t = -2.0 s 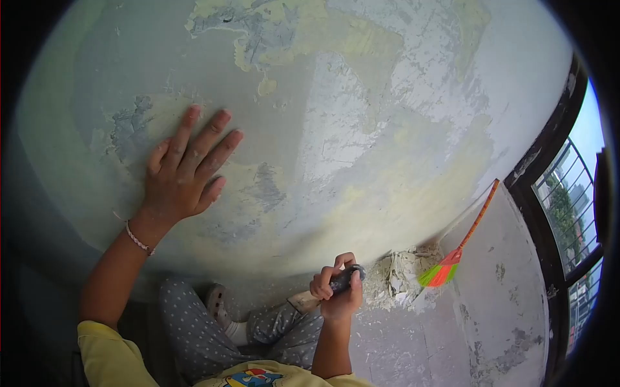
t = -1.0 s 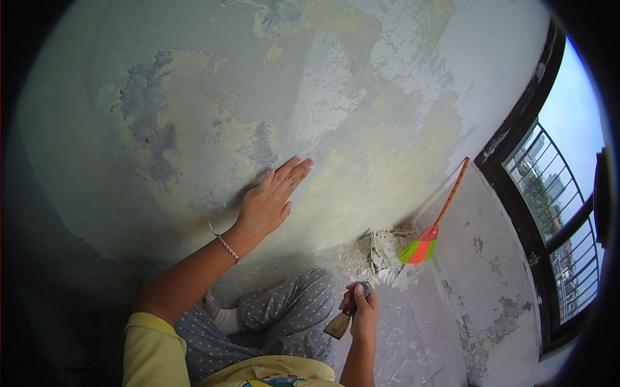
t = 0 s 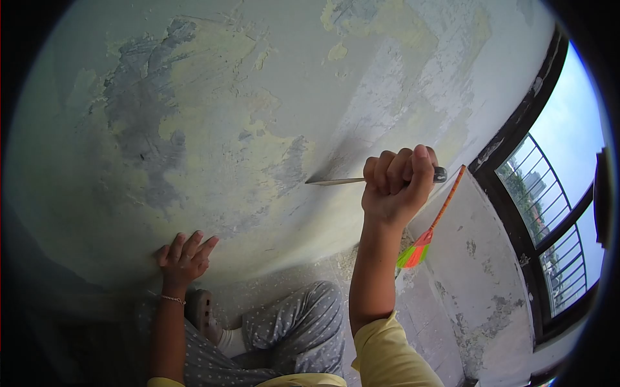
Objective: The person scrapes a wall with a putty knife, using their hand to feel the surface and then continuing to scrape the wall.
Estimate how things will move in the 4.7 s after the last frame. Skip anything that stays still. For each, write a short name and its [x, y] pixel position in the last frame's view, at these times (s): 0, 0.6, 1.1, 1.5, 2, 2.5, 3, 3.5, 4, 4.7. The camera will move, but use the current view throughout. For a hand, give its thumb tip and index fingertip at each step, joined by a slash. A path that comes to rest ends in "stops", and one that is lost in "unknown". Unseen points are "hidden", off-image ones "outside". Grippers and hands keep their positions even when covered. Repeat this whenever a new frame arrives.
putty knife with dark handle: [370, 179] [376, 177] [356, 190] [411, 212] [377, 179] [361, 189] [365, 192] [376, 196] [382, 202] [360, 191]
right hand: [422, 145]/[413, 178] [429, 142]/[419, 174] [400, 158]/[398, 190] [482, 243]/[457, 251] [417, 153]/[420, 184] [391, 163]/[398, 191] [399, 172]/[406, 198] [413, 178]/[417, 203] [426, 197]/[427, 219] [385, 167]/[393, 194]

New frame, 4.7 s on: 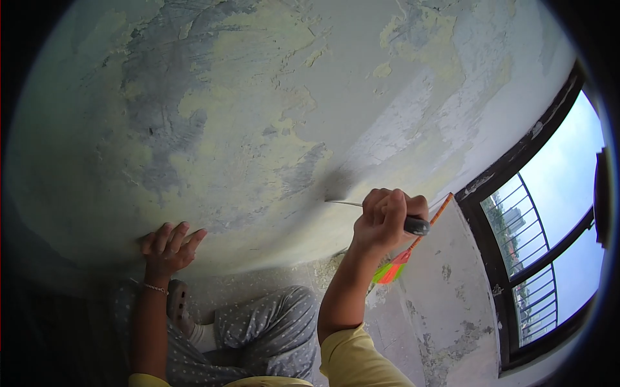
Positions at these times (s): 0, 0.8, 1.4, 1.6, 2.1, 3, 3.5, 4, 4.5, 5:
putty knife with dark handle: [370, 208] [410, 228] [371, 205] [405, 235] [397, 229] [393, 218] [383, 209] [390, 223] [379, 211] [372, 210]
right hand: [398, 189]/[400, 215] [458, 236]/[447, 254] [408, 184]/[407, 211] [460, 249]/[447, 266] [449, 234]/[440, 251] [434, 205]/[426, 230] [435, 201]/[425, 229] [436, 221]/[427, 243] [423, 201]/[416, 224] [411, 194]/[407, 221]

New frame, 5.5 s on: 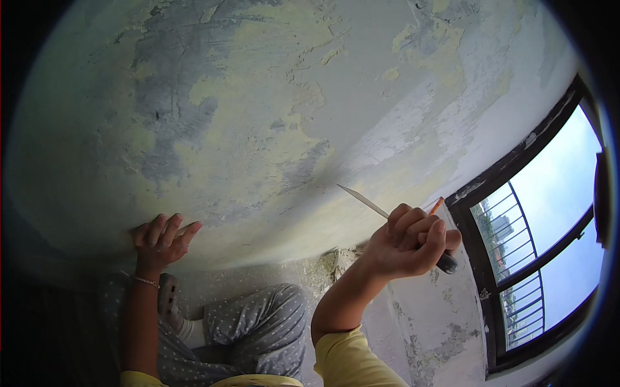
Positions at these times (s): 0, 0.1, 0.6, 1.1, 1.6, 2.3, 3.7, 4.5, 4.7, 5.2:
putty knife with dark handle: [392, 220] [383, 211] [391, 226] [364, 213] [327, 210] [341, 208] [352, 235] [348, 228] [387, 250] [384, 229]
right hand: [441, 220]/[432, 242] [428, 205]/[420, 230] [441, 229]/[431, 252] [410, 208]/[401, 228] [344, 184]/[352, 216] [381, 188]/[375, 226] [406, 246]/[388, 270] [383, 222]/[375, 248] [434, 270]/[420, 284] [425, 230]/[413, 251]

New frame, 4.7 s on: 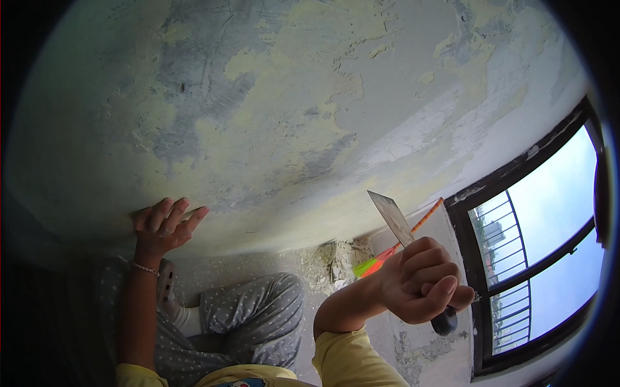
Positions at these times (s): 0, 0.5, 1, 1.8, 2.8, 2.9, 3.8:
putty knife with dark handle: [410, 247] [404, 226] [406, 220] [405, 222] [415, 227] [420, 231] [404, 217]
left hand: [194, 212]/[198, 208] [195, 213]/[196, 208] [196, 212]/[197, 208] [193, 212]/[199, 209] [188, 223]/[197, 209] stops
right hand: [454, 268]/[437, 281] [443, 230]/[429, 249] [448, 226]/[434, 242] [450, 228]/[434, 245] [458, 235]/[447, 250] [461, 242]/[447, 258] [447, 217]/[437, 234]

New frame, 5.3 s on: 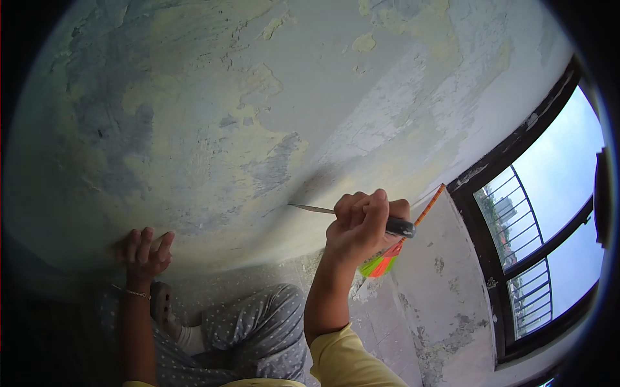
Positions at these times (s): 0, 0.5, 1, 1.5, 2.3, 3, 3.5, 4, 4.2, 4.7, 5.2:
putty knife with dark handle: [344, 214] [382, 221] [375, 223] [353, 207] [390, 236] [356, 210] [385, 230] [358, 214] [344, 209] [376, 239] [355, 222]
right hand: [379, 188]/[381, 215] [436, 215]/[422, 239] [426, 216]/[415, 239] [396, 188]/[393, 212] [453, 245]/[433, 264] [401, 196]/[394, 226] [448, 233]/[428, 259] [417, 210]/[404, 239] [387, 192]/[381, 220] [436, 252]/[419, 271] [405, 223]/[396, 248]

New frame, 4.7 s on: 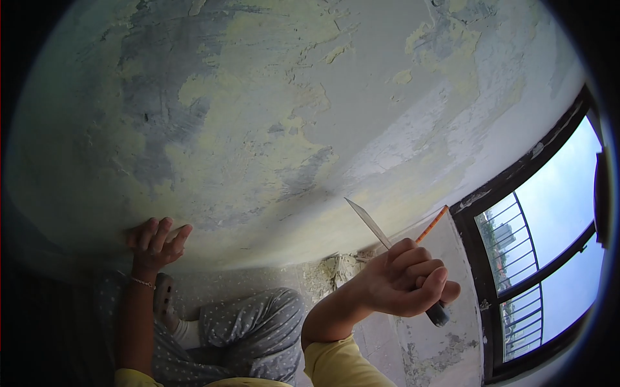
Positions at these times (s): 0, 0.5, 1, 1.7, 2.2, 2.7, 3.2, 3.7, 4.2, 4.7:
putty knife with dark handle: [392, 251] [376, 234] [356, 223] [347, 284] [280, 301] [285, 299] [286, 299] [381, 272] [373, 239] [384, 245]
right hand: [443, 265]/[427, 281] [420, 238]/[409, 260] [375, 195]/[378, 224] [363, 268]/[358, 282] [302, 283]/[297, 289] [307, 283]/[301, 285] [307, 283]/[303, 285] [428, 290]/[418, 285] [419, 279]/[397, 266] [422, 273]/[401, 265]

